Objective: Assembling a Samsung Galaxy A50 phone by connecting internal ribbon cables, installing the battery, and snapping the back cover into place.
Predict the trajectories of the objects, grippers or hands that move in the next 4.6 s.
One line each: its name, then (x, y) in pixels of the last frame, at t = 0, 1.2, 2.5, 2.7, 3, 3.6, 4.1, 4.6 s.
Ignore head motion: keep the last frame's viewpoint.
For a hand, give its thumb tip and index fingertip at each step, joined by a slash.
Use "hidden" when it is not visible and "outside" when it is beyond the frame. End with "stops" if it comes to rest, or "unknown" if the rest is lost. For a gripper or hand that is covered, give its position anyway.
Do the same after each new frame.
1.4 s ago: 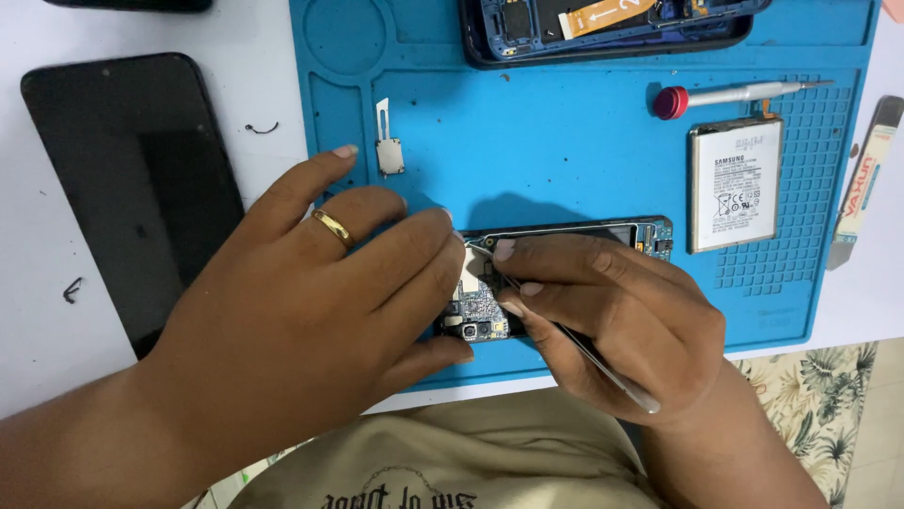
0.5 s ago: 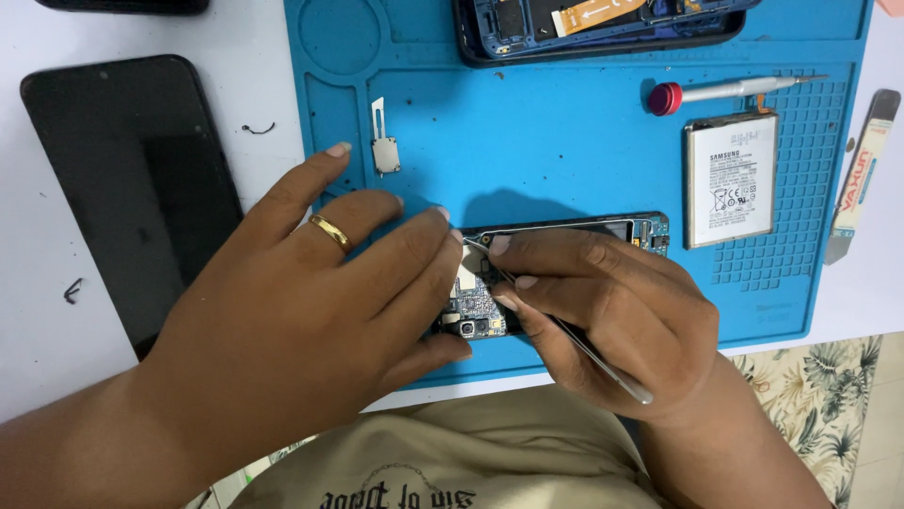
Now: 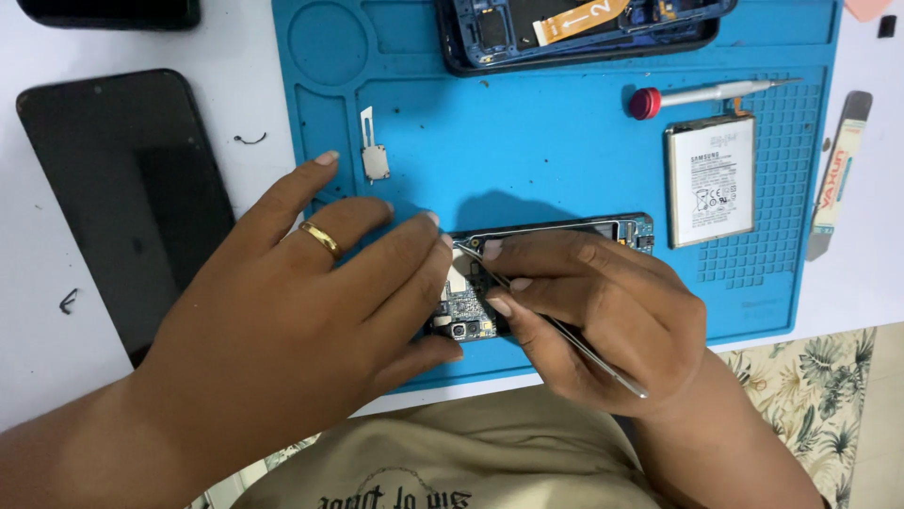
metal tweezers: (557, 327) (542, 313) (546, 314) (546, 315) (545, 314) (545, 318) stops

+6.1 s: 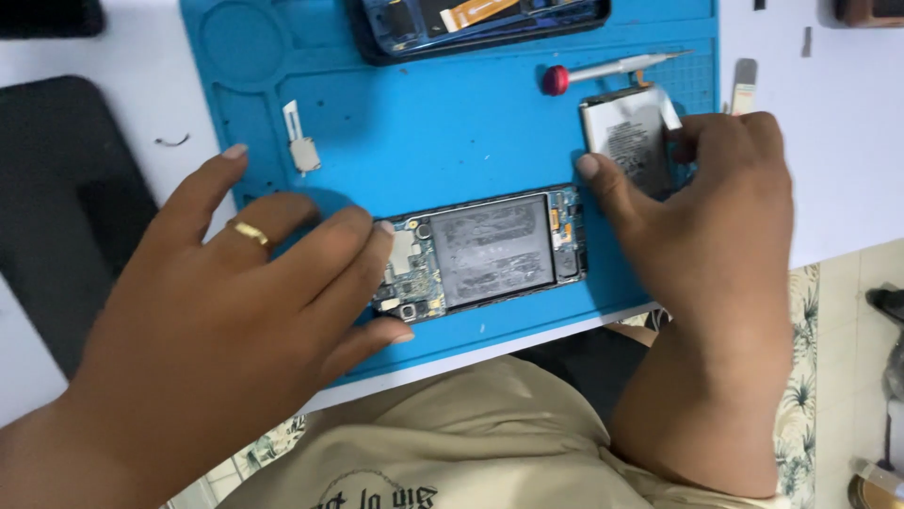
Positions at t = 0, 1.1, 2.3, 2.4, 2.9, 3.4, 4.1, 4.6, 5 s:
metal tweezers: (670, 119) hidden (507, 282) (512, 277) (511, 309) (445, 272) (430, 306) (428, 296) (414, 275)
white Samsung battery: (629, 144) (497, 254) (496, 251) (494, 249) (490, 248) (455, 273) stops
left hand: (386, 339)/(376, 239) (392, 331)/(364, 236) (391, 333)/(374, 238) (382, 335)/(373, 234) (394, 324)/(367, 244) (364, 292)/(359, 235) (378, 281)/(354, 224) (363, 269)/(345, 230) (363, 277)/(350, 231)
right hand: (592, 168)/(676, 146) (505, 222)/(496, 219) (509, 286)/(502, 234) (514, 277)/(504, 229) (504, 308)/(485, 249) (440, 242)/(395, 217) (410, 258)/(386, 231) (409, 264)/(387, 233) (405, 251)/(384, 230)

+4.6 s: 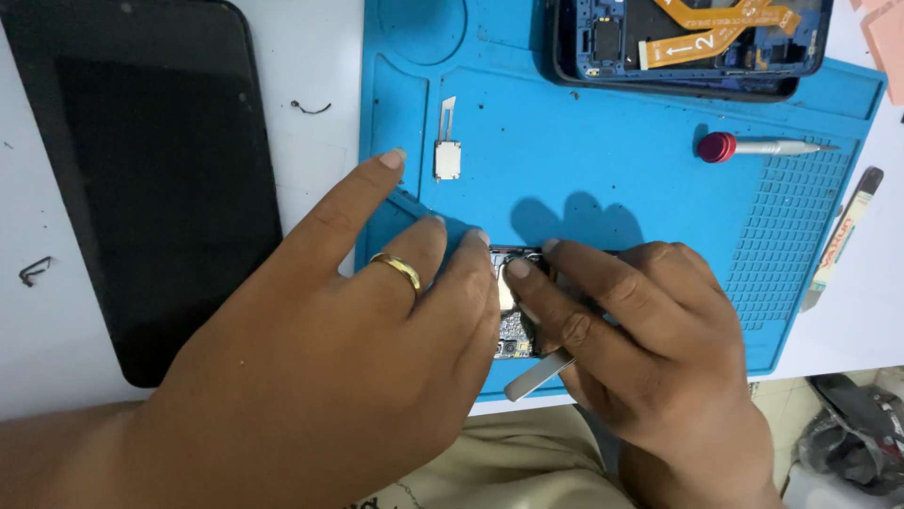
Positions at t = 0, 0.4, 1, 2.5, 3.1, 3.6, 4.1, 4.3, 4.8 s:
metal tweezers: (557, 362) (540, 332) (536, 331) (540, 336) (656, 366) (622, 360) (622, 362) (625, 358) (638, 359)
left hand: (507, 323)/(482, 266) (503, 331)/(484, 268) (501, 323)/(484, 268) (494, 323)/(479, 280) (502, 318)/(480, 263) (481, 292)/(455, 277) (474, 275)/(441, 295) (484, 287)/(462, 278) (509, 316)/(487, 279)
right hand: (542, 321)/(518, 277) (535, 302)/(512, 271) (522, 299)/(513, 265) (545, 323)/(529, 258) (567, 331)/(589, 318) (543, 320)/(558, 312) (548, 327)/(559, 314) (551, 332)/(565, 309) (571, 327)/(581, 308)

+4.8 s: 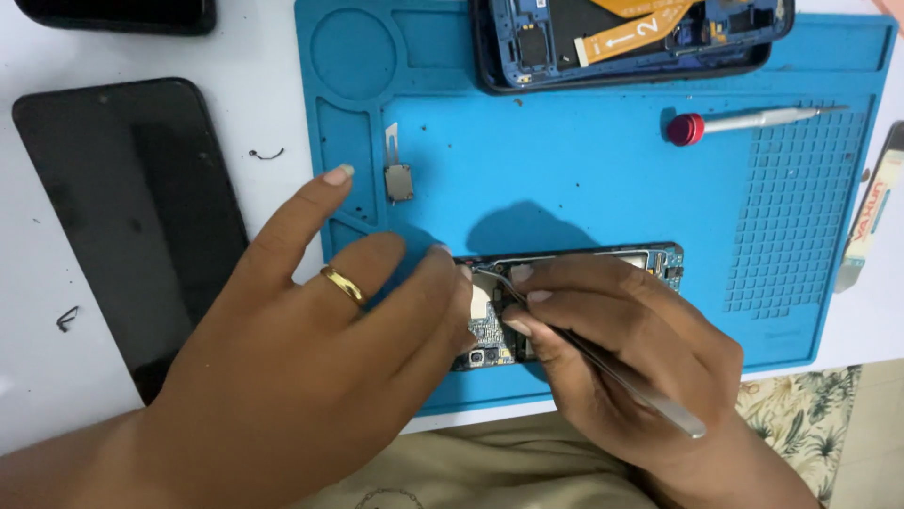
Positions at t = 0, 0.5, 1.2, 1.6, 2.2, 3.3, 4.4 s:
metal tweezers: (596, 355) (599, 363) (592, 362) (590, 363) (589, 364) (586, 366) (678, 302)
left hand: (470, 320)/(448, 286) (480, 318)/(452, 279) (463, 305)/(456, 287) (470, 321)/(460, 288) (463, 322)/(461, 286) (443, 307)/(457, 286) (475, 314)/(456, 281)
right hand: (526, 327)/(538, 307) (527, 332)/(539, 313) (521, 331)/(532, 307) (523, 329)/(530, 310) (521, 331)/(535, 311) (533, 340)/(522, 315) (599, 283)/(628, 279)

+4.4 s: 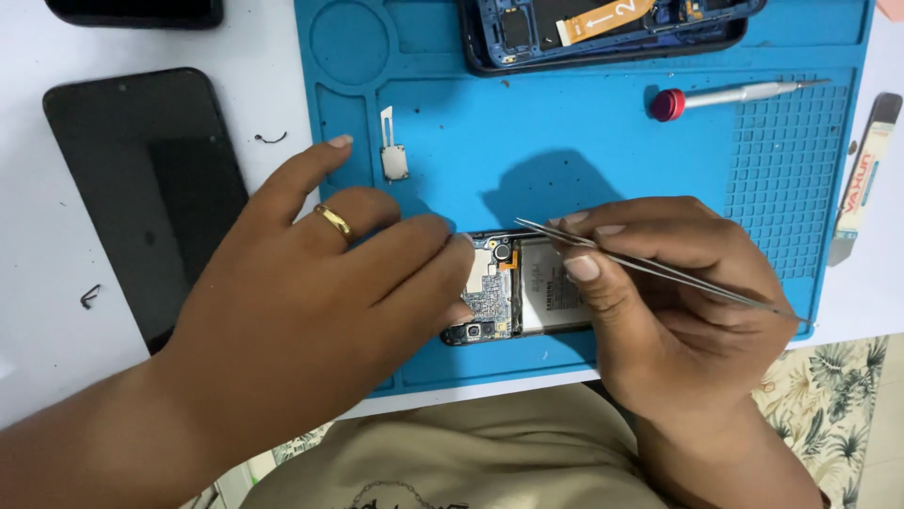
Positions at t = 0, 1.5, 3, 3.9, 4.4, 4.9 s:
metal tweezers: (657, 267) (776, 202) stops
orange ribbon cable marked 1: hidden hidden outside (589, 314) (575, 313) (523, 331)
left hand: (466, 286)/(446, 254) (493, 395)/(511, 320) (533, 396)/(483, 339) (515, 386)/(485, 328) (516, 375)/(494, 324) (513, 375)/(489, 323)
right hand: (580, 250)/(607, 245) (669, 321)/(678, 293) outside (632, 310)/(599, 329) (624, 313)/(592, 319) (553, 336)/(526, 329)

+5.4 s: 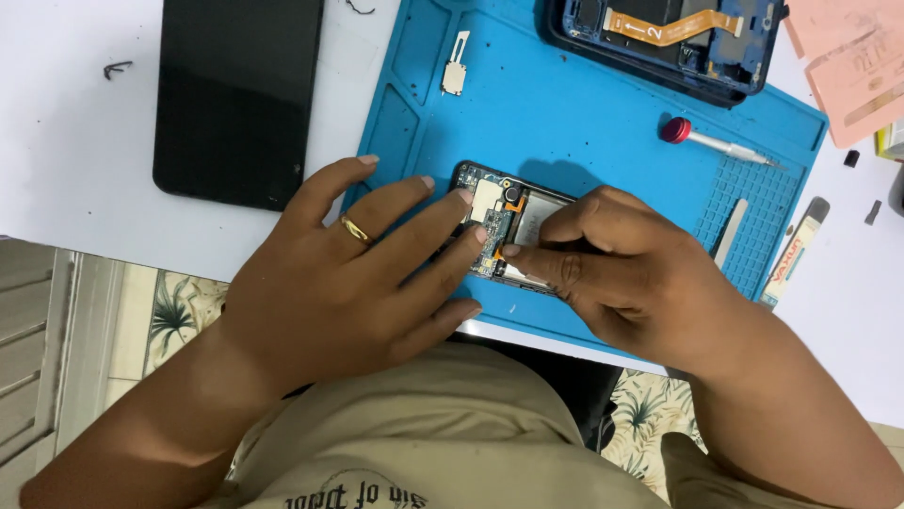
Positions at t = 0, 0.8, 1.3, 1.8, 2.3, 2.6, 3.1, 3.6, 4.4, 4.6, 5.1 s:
right hand: (541, 276)/(516, 257) (552, 259)/(506, 257) (525, 268)/(501, 257) (527, 266)/(500, 258) (527, 267)/(501, 259) (519, 276)/(498, 258) (528, 276)/(496, 258) (530, 277)/(497, 264) (519, 284)/(493, 262) (516, 290)/(496, 266) (511, 291)/(495, 270)

